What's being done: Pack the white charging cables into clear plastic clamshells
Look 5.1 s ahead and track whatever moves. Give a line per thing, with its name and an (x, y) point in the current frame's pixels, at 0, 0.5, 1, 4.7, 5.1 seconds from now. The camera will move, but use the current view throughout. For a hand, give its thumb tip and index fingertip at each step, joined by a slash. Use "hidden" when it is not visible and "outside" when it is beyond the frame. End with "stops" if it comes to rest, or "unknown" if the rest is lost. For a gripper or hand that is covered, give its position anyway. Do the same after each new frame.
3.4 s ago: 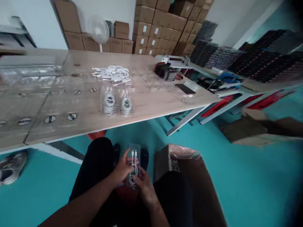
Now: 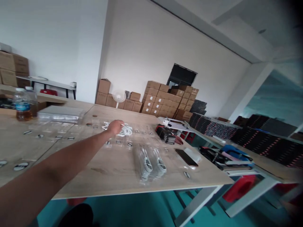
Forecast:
left hand: (123, 127)/(124, 128) outside outside unknown
right hand: (154, 207)/(150, 194) outside outside outside outside

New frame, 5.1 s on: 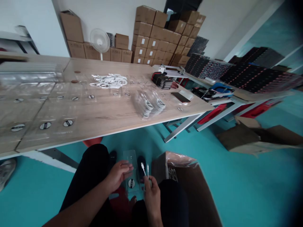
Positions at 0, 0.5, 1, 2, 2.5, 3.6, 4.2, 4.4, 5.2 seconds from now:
coiled white charging cable: (147, 180) (134, 189) (133, 186) (129, 185) (133, 182) (131, 188) (128, 182) (127, 181) (125, 181)
clear plastic clamshell with round label: (131, 172) (130, 178) (130, 178) (128, 178) (130, 175) (131, 181) (125, 177) stops
left hand: (130, 167)/(129, 162) (133, 170)/(132, 169) (132, 167)/(131, 168) (131, 165)/(128, 168) (131, 167)/(130, 166) (133, 171)/(133, 168) (130, 164)/(127, 167) (127, 162)/(125, 165) (125, 162)/(123, 164)
right hand: (145, 176)/(144, 179) (133, 177)/(131, 183) (133, 176)/(131, 181) (129, 178)/(128, 180) (135, 176)/(134, 176) (133, 178)/(133, 181) (131, 184)/(132, 180) (133, 184)/(132, 180) (130, 188)/(132, 182)

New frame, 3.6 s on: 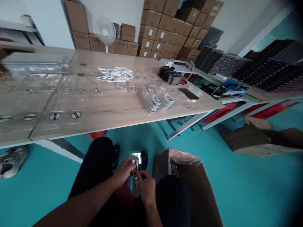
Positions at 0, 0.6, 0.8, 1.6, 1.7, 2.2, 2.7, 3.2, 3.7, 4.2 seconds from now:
coiled white charging cable: (135, 180) (132, 174) (132, 173) (129, 173) (129, 173) (129, 178) (129, 180) (133, 180) (133, 186) (134, 186)
clear plastic clamshell with round label: (135, 173) (130, 169) (129, 169) (128, 169) (128, 169) (130, 173) (131, 175) (135, 176) (134, 181) (135, 182)
left hand: (138, 164)/(137, 162) (134, 158)/(131, 161) (132, 156)/(129, 158) (130, 156)/(128, 157) (130, 156)/(128, 157) (136, 161)/(133, 163) (137, 165)/(136, 166) (136, 165)/(137, 164) (139, 168)/(137, 169) (139, 167)/(137, 166)
right hand: (137, 171)/(137, 174) (135, 176)/(136, 173) (137, 177)/(136, 173) (134, 180)/(135, 174) (133, 179)/(136, 175) (133, 175)/(134, 173) (133, 176)/(133, 172) (139, 173)/(138, 170) (140, 171)/(143, 167) (141, 170)/(145, 168)

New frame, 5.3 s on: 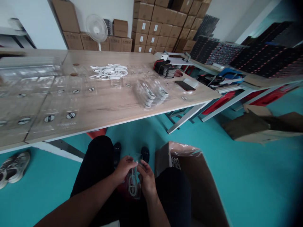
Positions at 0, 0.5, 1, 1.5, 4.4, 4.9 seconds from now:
coiled white charging cable: (133, 180) (134, 180) (134, 171) (131, 165) hidden hidden
clear plastic clamshell with round label: (134, 177) (135, 176) (135, 166) (132, 162) hidden hidden
left hand: (139, 162)/(134, 160) (138, 161)/(135, 158) (136, 159)/(137, 156) (132, 154)/(132, 151) (121, 74)/(120, 72) (119, 70)/(122, 67)
right hand: (138, 166)/(142, 161) (140, 164)/(142, 161) (145, 164)/(144, 160) (133, 172)/(135, 166) unknown

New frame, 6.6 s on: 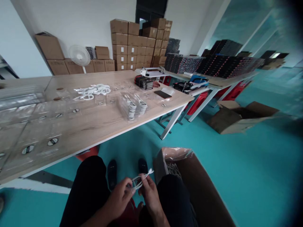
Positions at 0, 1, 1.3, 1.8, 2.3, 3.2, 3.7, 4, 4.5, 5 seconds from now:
coiled white charging cable: (141, 180) (139, 180) (139, 182) (134, 179) (133, 184) (141, 180) (146, 178) (148, 178) (144, 178) (139, 189)
clear plastic clamshell with round label: (54, 136) (54, 136) (54, 136) (54, 136) (54, 136) (48, 136) (121, 162) (135, 170) (128, 177) (128, 180)
left hand: (134, 187)/(133, 187) (131, 179)/(131, 192) (131, 179)/(131, 191) (126, 176)/(125, 187) (130, 179)/(128, 192) (56, 151)/(64, 139) (127, 187)/(135, 188) (135, 192)/(138, 181) (126, 176)/(124, 168) unknown

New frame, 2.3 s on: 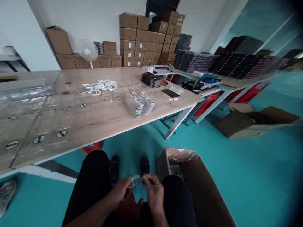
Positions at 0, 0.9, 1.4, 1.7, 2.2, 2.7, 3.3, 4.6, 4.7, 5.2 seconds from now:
coiled white charging cable: (137, 181) (145, 178) (150, 177) (152, 177) (148, 176) (142, 187) (135, 191) (131, 185) (131, 185) (129, 181)
clear plastic clamshell with round label: (62, 129) (60, 128) (128, 159) (140, 168) (132, 174) (132, 177) (133, 180) (130, 180) (130, 180) (127, 178)
left hand: (134, 176)/(131, 189) (66, 144)/(73, 132) (133, 184)/(141, 186) (139, 190)/(143, 179) (130, 173)/(128, 164) unknown

